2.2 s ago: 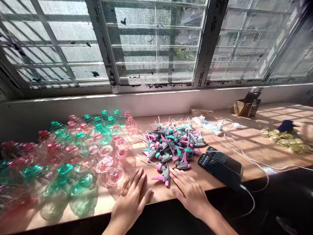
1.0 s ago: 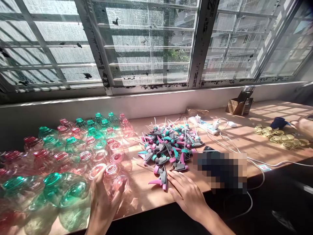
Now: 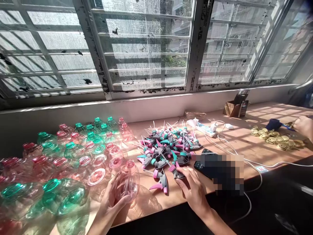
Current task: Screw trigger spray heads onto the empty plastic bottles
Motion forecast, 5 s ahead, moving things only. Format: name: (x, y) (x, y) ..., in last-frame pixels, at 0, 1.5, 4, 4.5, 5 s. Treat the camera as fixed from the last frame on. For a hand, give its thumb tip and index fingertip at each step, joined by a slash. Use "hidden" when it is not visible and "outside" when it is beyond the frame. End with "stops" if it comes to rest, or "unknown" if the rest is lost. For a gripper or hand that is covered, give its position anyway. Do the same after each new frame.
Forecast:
clear pink plastic bottle: (128, 183) (138, 188) (146, 191) stops
pink and grey trigger spray head: (178, 173) (165, 194) (173, 204) (172, 204) (173, 201)
left hand: (125, 189)/(120, 170) (136, 194)/(119, 170) unknown
right hand: (179, 178)/(176, 170) (163, 184)/(159, 175) (163, 188)/(165, 182) stops

